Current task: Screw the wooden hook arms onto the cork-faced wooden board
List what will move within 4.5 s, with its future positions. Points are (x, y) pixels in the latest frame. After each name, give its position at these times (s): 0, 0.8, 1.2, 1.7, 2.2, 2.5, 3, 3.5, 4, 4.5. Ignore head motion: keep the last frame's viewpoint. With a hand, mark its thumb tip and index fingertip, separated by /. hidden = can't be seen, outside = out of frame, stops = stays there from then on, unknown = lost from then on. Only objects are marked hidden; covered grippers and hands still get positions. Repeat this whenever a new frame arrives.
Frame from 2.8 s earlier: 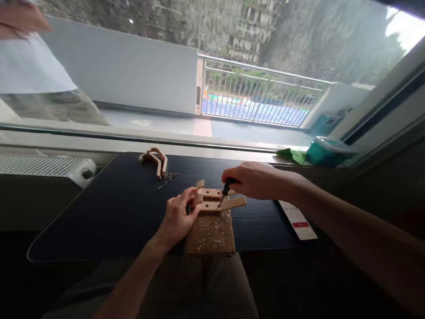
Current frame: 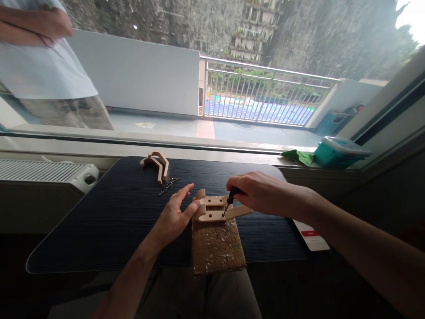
cork-faced wooden board: (217, 241) (218, 240) (218, 241) (219, 241) (220, 240) (229, 239) (232, 239) stops
curved wooden hook arm: (219, 216) (219, 215) (219, 215) (219, 216) (219, 217) (221, 217) (227, 216) stops
left hand: (194, 202)/(192, 185) (206, 220)/(196, 185) (204, 222)/(194, 192) (200, 220)/(190, 193) (203, 237)/(209, 220) (232, 245)/(233, 222) (234, 236)/(232, 215) stops

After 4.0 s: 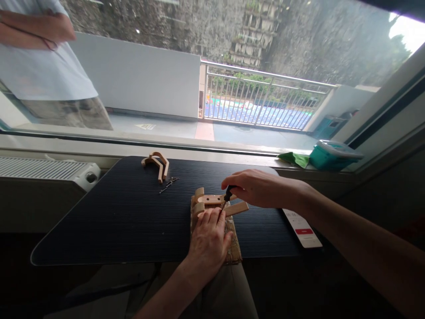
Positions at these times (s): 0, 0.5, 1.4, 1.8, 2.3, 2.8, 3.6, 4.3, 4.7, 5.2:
right hand: (232, 190)/(222, 191) (230, 194)/(231, 195) (237, 190)/(229, 192) (236, 190)/(226, 189) (235, 189)/(230, 189) (235, 190)/(230, 192) (233, 192)/(230, 188) (234, 191)/(233, 192) stops

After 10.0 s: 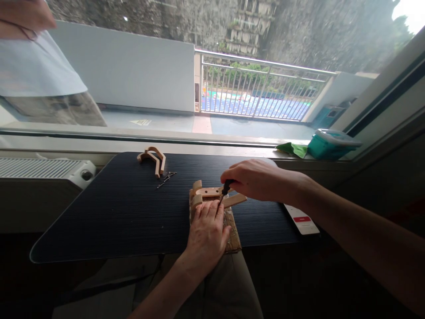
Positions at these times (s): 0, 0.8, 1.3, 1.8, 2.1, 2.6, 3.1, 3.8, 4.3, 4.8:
black-handled screwdriver: (225, 190) (226, 190) (239, 195) (226, 181) (230, 183) (228, 185) (234, 178) (237, 193) (229, 195) (221, 194)
right hand: (231, 183)/(226, 187) (233, 185)/(230, 190) (248, 191)/(249, 195) (226, 188)/(224, 185) (228, 187)/(228, 185) (226, 186)/(229, 188) (229, 184)/(232, 187) (240, 191)/(234, 192) (234, 192)/(229, 195) (227, 192)/(218, 194)

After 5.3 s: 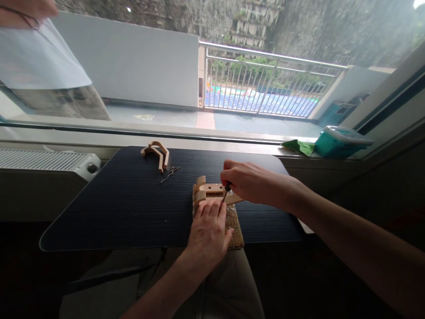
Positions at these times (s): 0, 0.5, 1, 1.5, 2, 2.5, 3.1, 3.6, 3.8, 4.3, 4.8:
cork-faced wooden board: (230, 220) (230, 220) (231, 220) (230, 220) (231, 220) (230, 220) (230, 221) (229, 221) (228, 221) (218, 224) (218, 224)
left hand: (232, 228)/(227, 204) (231, 227)/(228, 204) (231, 227)/(228, 204) (232, 228)/(228, 204) (232, 228)/(227, 203) (232, 228)/(227, 203) (231, 231)/(227, 207) (230, 232)/(227, 209) (227, 233)/(228, 212) (199, 207)/(194, 193) (201, 205)/(200, 195)
right hand: (231, 184)/(226, 189) (231, 185)/(229, 187) (231, 181)/(233, 187) (234, 182)/(233, 186) stops

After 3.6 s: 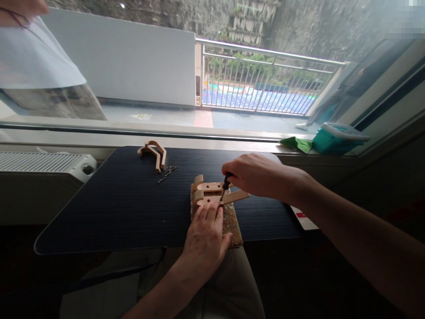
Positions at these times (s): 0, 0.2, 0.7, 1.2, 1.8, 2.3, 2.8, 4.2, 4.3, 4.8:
cork-faced wooden board: (227, 220) (226, 220) (216, 223) stops
left hand: (228, 231)/(225, 208) (226, 232)/(226, 210) (196, 206)/(191, 192) (199, 204)/(198, 194) stops

